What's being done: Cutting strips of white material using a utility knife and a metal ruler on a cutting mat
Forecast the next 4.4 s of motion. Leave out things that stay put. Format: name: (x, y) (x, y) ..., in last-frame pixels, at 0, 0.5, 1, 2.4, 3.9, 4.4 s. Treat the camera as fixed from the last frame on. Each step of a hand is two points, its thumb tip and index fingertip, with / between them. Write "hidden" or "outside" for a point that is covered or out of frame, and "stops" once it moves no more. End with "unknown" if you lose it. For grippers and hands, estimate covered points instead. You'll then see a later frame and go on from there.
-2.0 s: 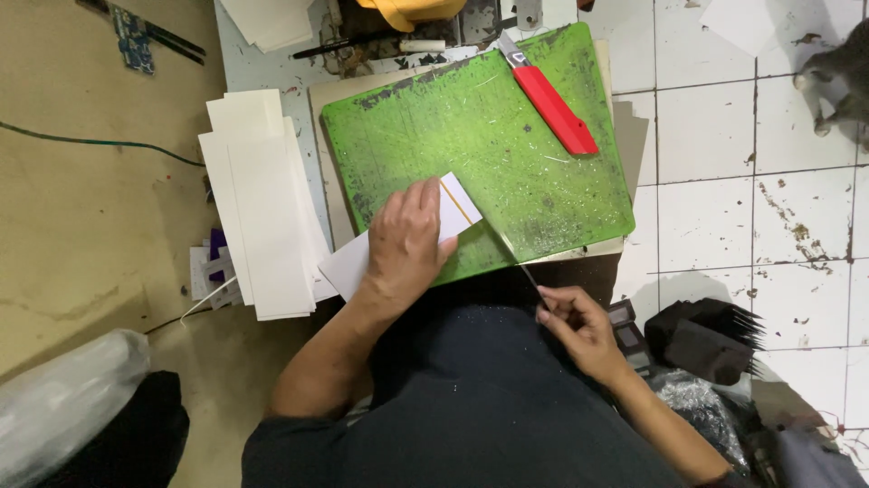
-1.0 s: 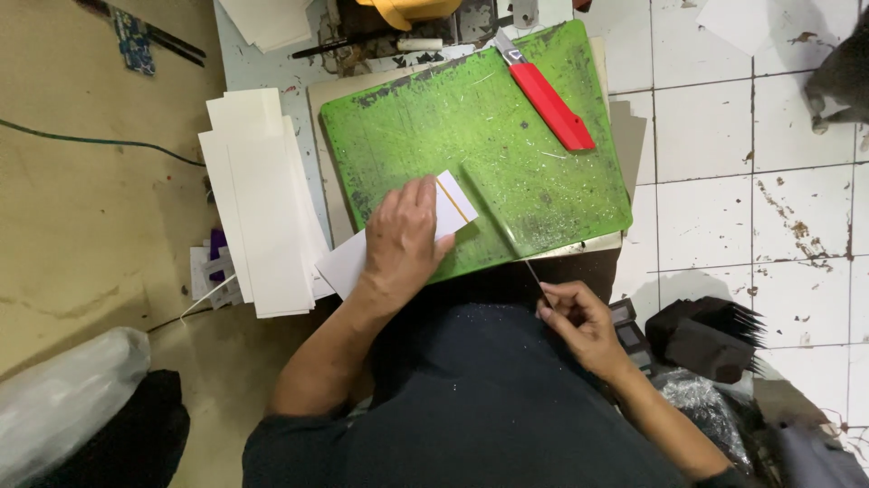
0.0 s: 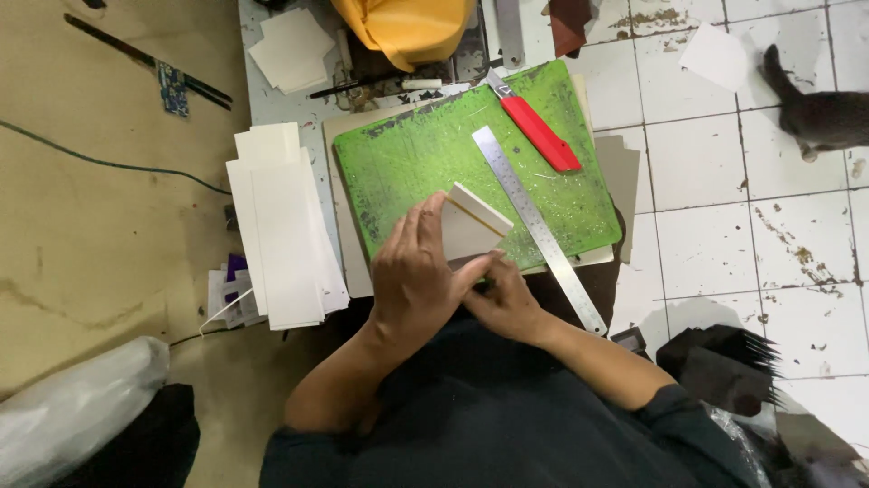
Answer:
rubber-banded stack of white strips: (459, 233) (446, 250) (417, 242) (439, 210) (435, 216) (434, 215)
metal ruler: (539, 232) (539, 232) (539, 232) (485, 213) (430, 206) (429, 205)
left hand: (493, 260)/(442, 191) (406, 235)/(397, 220) (385, 288)/(325, 254) (445, 239)/(425, 219) (439, 235)/(425, 200) (439, 234)/(426, 199)
right hand: (455, 291)/(458, 279) (457, 253)/(462, 250) (437, 204)/(431, 198) (522, 296)/(527, 264) (476, 285)/(473, 253) (475, 285)/(473, 255)

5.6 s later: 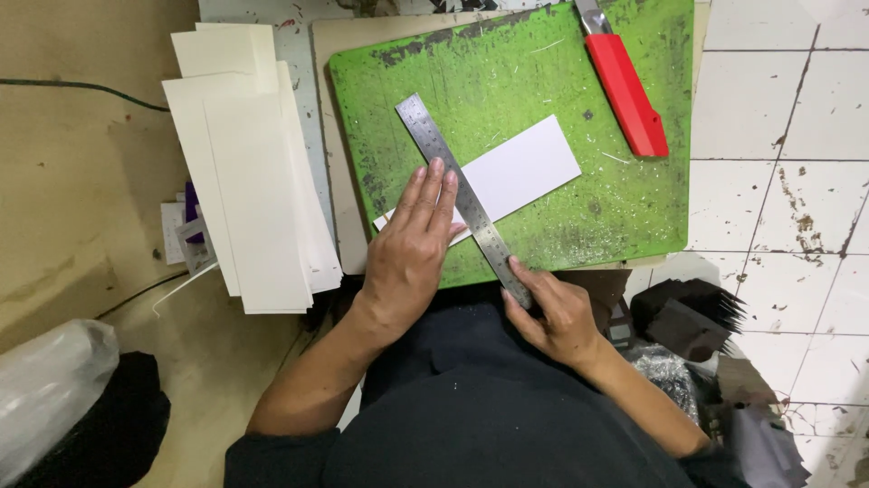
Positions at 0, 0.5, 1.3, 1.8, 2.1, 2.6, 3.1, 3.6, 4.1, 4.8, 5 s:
metal ruler: (468, 207) (467, 207) (468, 207) (469, 207) (467, 206) (467, 207) (475, 227) (474, 219) stops
red utility knife: (623, 83) (623, 83) (623, 83) (623, 83) (623, 83) (623, 83) (609, 68) (538, 236) (502, 223) (520, 266) (530, 279)
left hand: (464, 223)/(456, 177) (465, 223)/(456, 177) (464, 225)/(454, 178) (463, 224)/(455, 177) (464, 224)/(454, 177) (480, 231)/(455, 179) stops
right hand: (503, 295)/(503, 263) (503, 296)/(504, 261) (502, 294)/(504, 259) (502, 295)/(505, 262) (502, 296)/(507, 260) (502, 296)/(504, 262) (594, 99)/(636, 60) (543, 269)/(541, 229) (525, 275)/(502, 212) (555, 333)/(526, 268) (579, 357)/(538, 275)

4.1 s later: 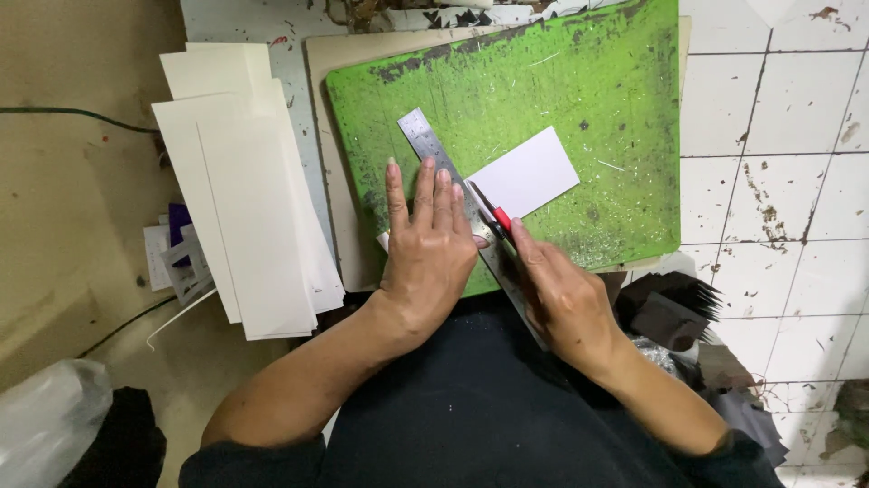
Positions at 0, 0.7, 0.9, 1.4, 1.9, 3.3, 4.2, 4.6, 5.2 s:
rubber-banded stack of white strips: (455, 211) (453, 212) (453, 212) (451, 213) (451, 217) (434, 228) (428, 228) stops
red utility knife: (511, 233) (526, 273) (536, 286) (505, 230) (523, 272) (522, 268) (509, 233) (516, 233) (503, 233)
left hand: (483, 244)/(461, 192) (488, 239)/(460, 186) (487, 244)/(460, 185) (463, 231)/(456, 196) (472, 237)/(456, 196) (478, 240)/(458, 197) (482, 248)/(455, 195) (478, 250)/(454, 199) (471, 234)/(455, 196)
right hand: (534, 283)/(511, 223) (563, 338)/(534, 276) (587, 359)/(545, 282) (551, 280)/(509, 219) (555, 333)/(531, 270) (549, 324)/(524, 264) (540, 287)/(509, 223) (544, 294)/(524, 228) (538, 281)/(506, 214)

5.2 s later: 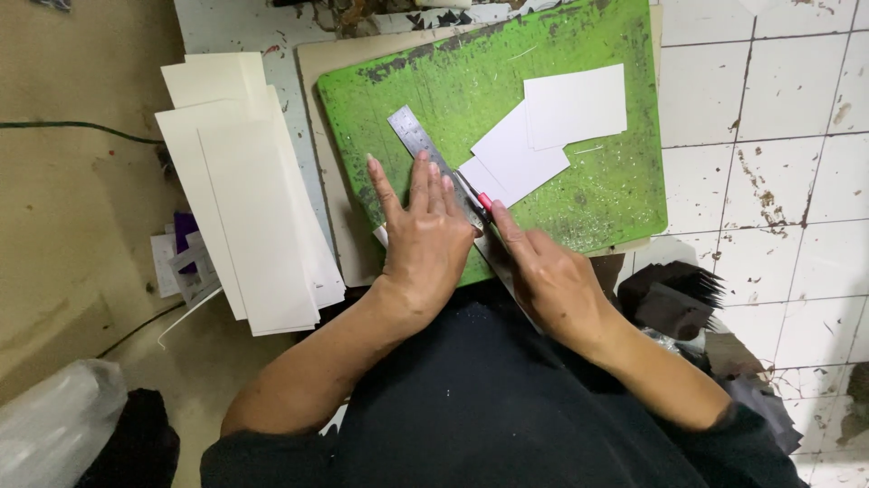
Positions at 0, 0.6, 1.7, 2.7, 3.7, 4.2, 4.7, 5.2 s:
rubber-banded stack of white strips: (424, 218) (429, 219) (427, 219) (428, 220) (435, 224) (463, 232) (514, 288) (514, 288)
metal ruler: (471, 220) (472, 220) (474, 223) (473, 223) (469, 217) (574, 113) (586, 126) (586, 126)
red utility knife: (494, 214) (528, 272) (531, 276) (534, 280) (535, 257) (585, 185) (594, 184) (594, 184)
left hand: (466, 220)/(448, 184) (476, 231)/(449, 182) (474, 233)/(446, 182) (476, 231)/(446, 183) (464, 240)/(432, 187) (465, 246)/(454, 237) (513, 291)/(512, 273) (520, 298)/(512, 231)
right hand: (532, 262)/(496, 196) (559, 324)/(532, 268) (568, 331)/(535, 272) (578, 335)/(541, 273) (505, 304)/(538, 249) (577, 211)/(602, 174) (540, 281)/(554, 230) (539, 261)/(543, 220)

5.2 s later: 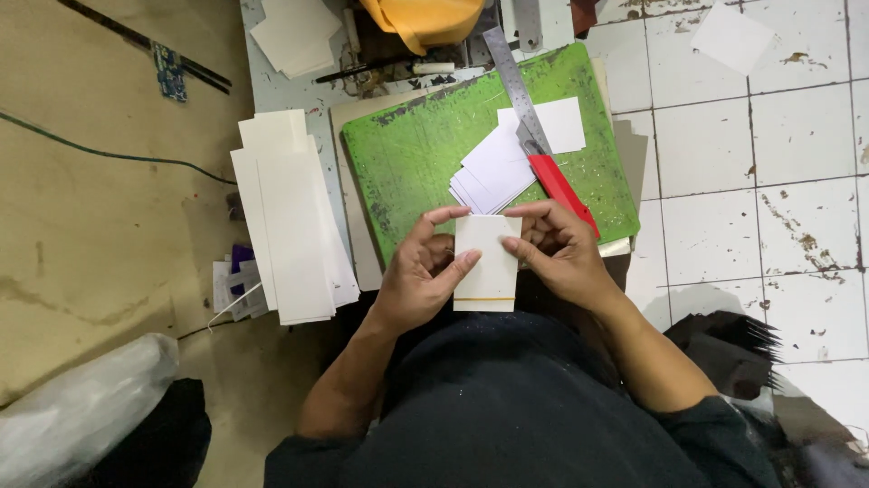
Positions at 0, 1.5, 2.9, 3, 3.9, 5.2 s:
rubber-banded stack of white strips: (486, 263) (321, 90) (298, 34) stops
metal ruler: (530, 129) (530, 129) (563, 120) (570, 125) (560, 131) (561, 135)
red utility knife: (559, 187) (559, 187) (576, 161) (580, 159) (571, 159) (574, 169)
bunch of short white paper pieces: (504, 160) (504, 160) (506, 171) (508, 169) (499, 176) (483, 212)
left hand: (481, 257)/(472, 205) (312, 94)/(298, 72) (516, 156)/(496, 114) (509, 164)/(486, 131) (502, 182)/(478, 154) (467, 229)/(469, 219)
right hand: (508, 243)/(509, 209) (457, 290)/(459, 289) (561, 176)/(588, 159) (565, 173)/(592, 155) (553, 171)/(583, 158) (492, 218)/(496, 177)

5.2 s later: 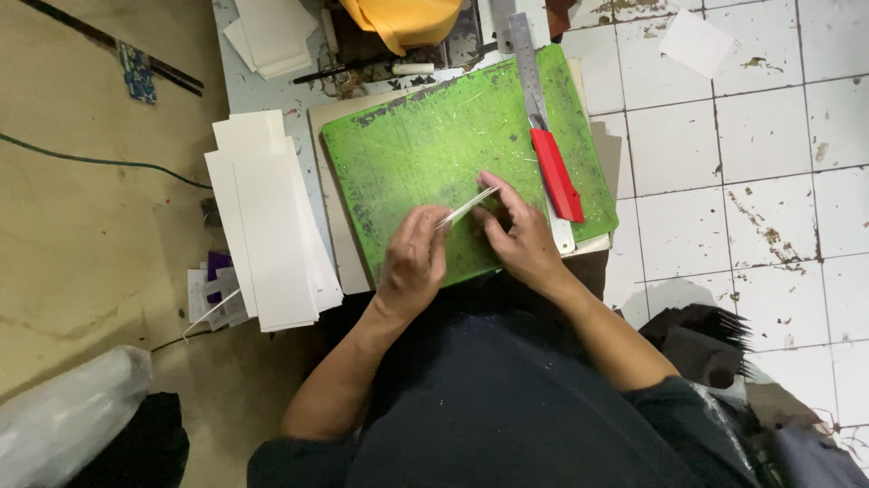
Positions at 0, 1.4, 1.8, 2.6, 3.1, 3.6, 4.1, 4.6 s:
bunch of short white paper pieces: (466, 207) (682, 296) (664, 266) hidden hidden hidden hidden hidden
yellow rubber band: hidden hidden hidden hidden (540, 405) (462, 246) hidden hidden
bunch of long loose white strips: (265, 233) (265, 233) (265, 233) (265, 233) (258, 227) (245, 228) (256, 213) (253, 209)
left hand: (450, 224)/(452, 214) (566, 258)/(579, 226) (532, 250)/(541, 212) (401, 227)/(386, 195) (341, 192)/(302, 168) (286, 192)/(231, 177) (288, 222)/(202, 192) (283, 219)/(206, 186)
right hand: (475, 213)/(478, 172) (683, 321)/(676, 332) (694, 266)/(701, 248) unknown

